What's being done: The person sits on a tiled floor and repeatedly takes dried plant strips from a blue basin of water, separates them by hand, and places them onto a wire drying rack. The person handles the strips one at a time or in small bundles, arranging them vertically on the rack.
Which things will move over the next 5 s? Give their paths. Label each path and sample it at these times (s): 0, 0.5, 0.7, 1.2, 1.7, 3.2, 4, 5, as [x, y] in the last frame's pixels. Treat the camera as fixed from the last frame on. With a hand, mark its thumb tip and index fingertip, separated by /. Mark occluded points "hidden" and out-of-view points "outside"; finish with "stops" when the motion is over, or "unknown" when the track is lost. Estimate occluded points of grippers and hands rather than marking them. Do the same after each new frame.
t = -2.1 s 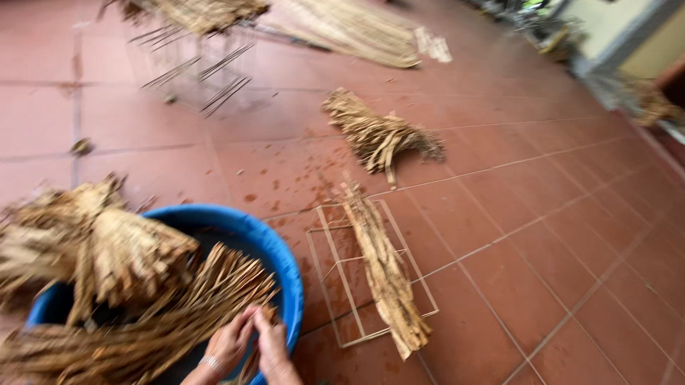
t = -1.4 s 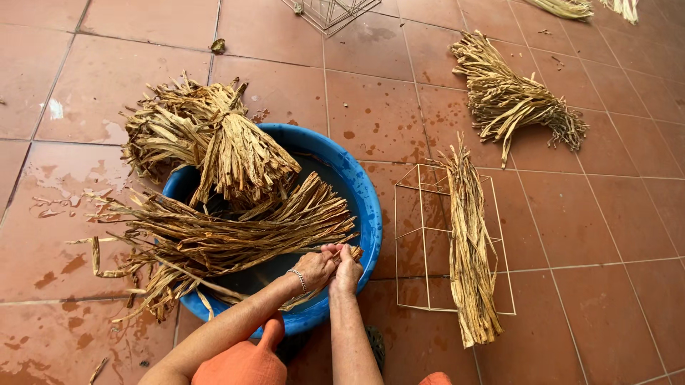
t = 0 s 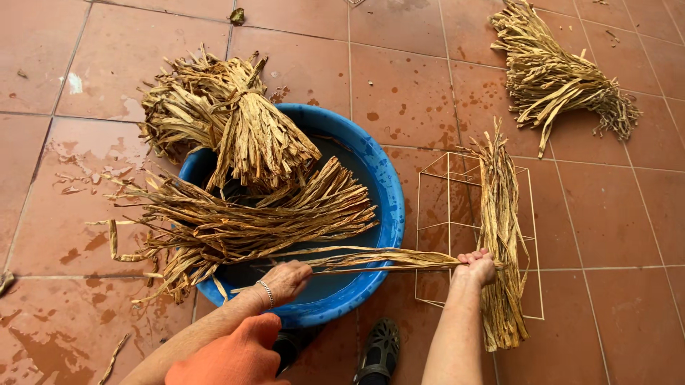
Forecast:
small bunch of wet plant strips: [375, 258] [343, 274] [321, 291] [320, 293] [333, 275] [381, 262] [341, 286] [330, 277]
left hand: [305, 281]/[303, 278] [290, 273]/[291, 267] [308, 244]/[309, 237] [311, 236]/[312, 232] [316, 266]/[316, 265] [299, 277]/[297, 276] [298, 237]/[297, 232] [327, 252]/[327, 240]
right hand: [490, 253]/[484, 250] [378, 235]/[372, 239] [337, 251]/[333, 253] [343, 252]/[335, 255] [367, 239]/[361, 236] [488, 256]/[482, 254] [361, 245]/[354, 245] [347, 236]/[346, 235]

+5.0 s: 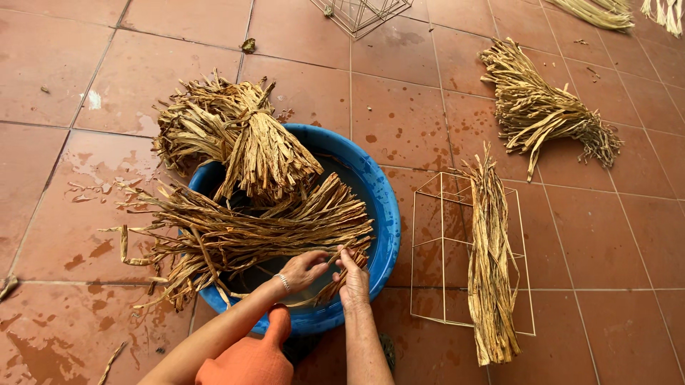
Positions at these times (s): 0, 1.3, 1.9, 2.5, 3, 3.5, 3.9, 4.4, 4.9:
small bunch of wet plant strips: [327, 291] [364, 282] [386, 280] [331, 299] [328, 289] [334, 284] [330, 248] [374, 225] [391, 239]
left hand: [325, 266]/[325, 254] [334, 290]/[331, 289] [308, 290]/[309, 286] [295, 305]/[298, 292] [286, 297]/[290, 290] [359, 235]/[361, 232] [374, 214]/[377, 211] [343, 233]/[342, 236] [312, 271]/[309, 276]
right hand: [345, 251]/[344, 249] [444, 257]/[435, 258] [479, 265]/[469, 263] [361, 261]/[359, 265] [361, 244]/[360, 254] [363, 232]/[358, 226] [407, 187]/[397, 189] [453, 168]/[443, 171] [480, 190]/[472, 191]

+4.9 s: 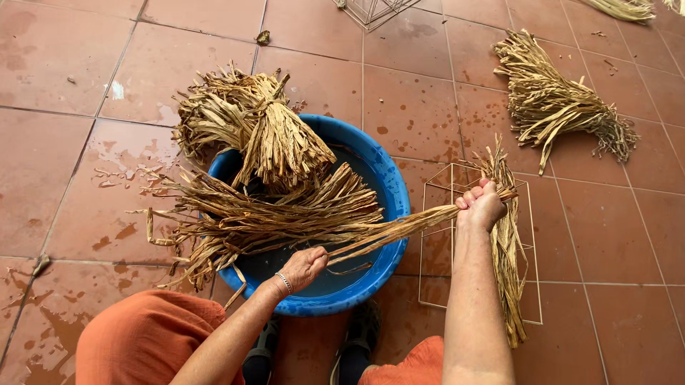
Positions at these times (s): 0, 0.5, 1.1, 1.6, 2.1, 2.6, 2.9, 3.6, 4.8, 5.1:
small bunch of wet plant strips: [401, 228] [372, 266] [386, 299] [360, 266] [344, 268] [386, 242] [398, 249] [321, 286] [335, 273] [343, 265]
left hand: [324, 257]/[321, 263] [283, 277]/[285, 270] [357, 245]/[357, 242] [376, 226]/[377, 224] [370, 230]/[373, 230] [334, 260]/[331, 263] [306, 271]/[302, 273] [311, 235]/[311, 230] [345, 231]/[341, 220] [347, 222]/[348, 222]
right hand: [490, 181]/[482, 181] [425, 213]/[420, 215] [434, 251]/[425, 256] [396, 223]/[391, 219] [383, 211]/[381, 213] [467, 200]/[457, 204] [492, 216]/[486, 215] [335, 257]/[332, 257] [352, 231]/[355, 232] [359, 227]/[357, 221]

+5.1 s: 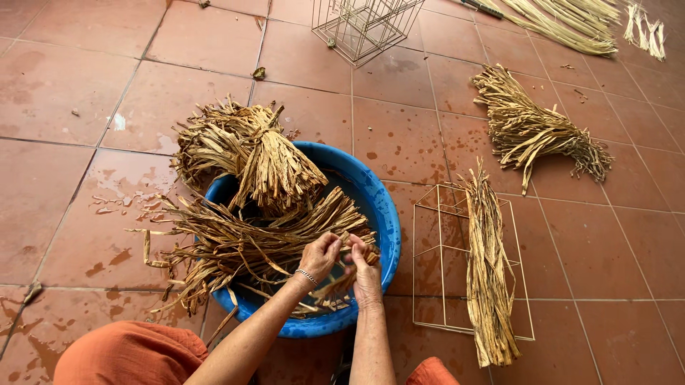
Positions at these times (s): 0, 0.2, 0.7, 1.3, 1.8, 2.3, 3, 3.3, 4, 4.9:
small bunch of wet plant strips: [336, 287] [336, 290] [363, 269] [339, 300] [330, 313] [338, 292] [348, 285] [378, 276] [390, 273] [330, 301]
left hand: [340, 243]/[341, 243] [348, 251]/[347, 251] [334, 289]/[330, 291] [290, 286]/[297, 279] [319, 276]/[324, 261] [334, 277]/[335, 270] [378, 277]/[372, 277] [345, 294]/[343, 293] [289, 300]/[286, 298] [315, 241]/[315, 236]
right hand: [351, 247]/[349, 242] [354, 242]/[343, 241] [423, 235]/[414, 237] [382, 248]/[376, 254] [334, 270]/[334, 274] [349, 253]/[349, 250] [421, 239]/[413, 242] [455, 241]/[447, 242] [477, 244]/[470, 244] [346, 263]/[341, 263]

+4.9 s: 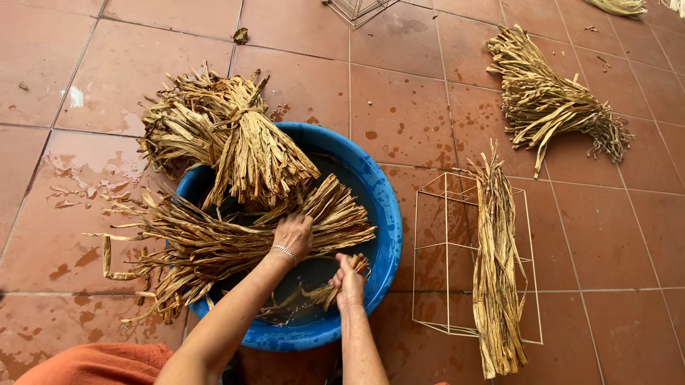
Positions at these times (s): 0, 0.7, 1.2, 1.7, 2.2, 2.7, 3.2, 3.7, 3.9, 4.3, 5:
small bunch of wet plant strips: [324, 294] [326, 295] [325, 287] [376, 267] [369, 268] [316, 298] [325, 287] [320, 292] [323, 284] [326, 288] [334, 273]
left hand: [308, 232]/[308, 227] [338, 260]/[337, 253] [345, 266]/[344, 268] [320, 297]/[317, 296] [272, 292]/[273, 288] [304, 241]/[306, 233] [307, 269]/[305, 265] [297, 295]/[294, 292] [299, 284]/[294, 273] [331, 244]/[334, 236] [371, 256]/[366, 257]
right hand: [342, 254]/[336, 253] [352, 245]/[351, 236] [370, 238]/[360, 239] [455, 236]/[447, 237] [452, 240]/[442, 240] [314, 270]/[313, 273] [353, 246]/[344, 244] [332, 248]/[328, 248] [333, 243]/[334, 239] [339, 240]/[332, 233] [392, 229]/[382, 231]

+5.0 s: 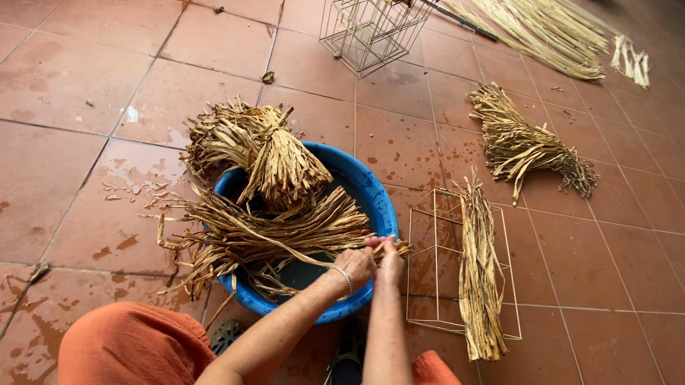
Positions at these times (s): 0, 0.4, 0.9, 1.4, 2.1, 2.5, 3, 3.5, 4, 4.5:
small bunch of wet plant strips: [337, 273] [377, 267] [385, 269] [337, 291] [331, 291] [339, 282] [343, 268] [389, 247] [408, 242] [362, 267]
left hand: [371, 255]/[366, 257] [348, 287]/[344, 284] [288, 297]/[290, 293] [306, 244]/[306, 238] [310, 286]/[311, 284] [344, 260]/[348, 257] [367, 250]/[364, 252] [366, 255]/[362, 259] [320, 281]/[316, 280] [275, 303]/[279, 295]
right hand: [389, 237]/[380, 239] [460, 247]/[448, 247] [468, 246]/[454, 249] [323, 268]/[324, 271] [362, 251]/[358, 246] [359, 243]/[357, 236] [383, 230]/[375, 231] [448, 212]/[439, 211] [492, 212]/[485, 211] [413, 236]/[404, 240]

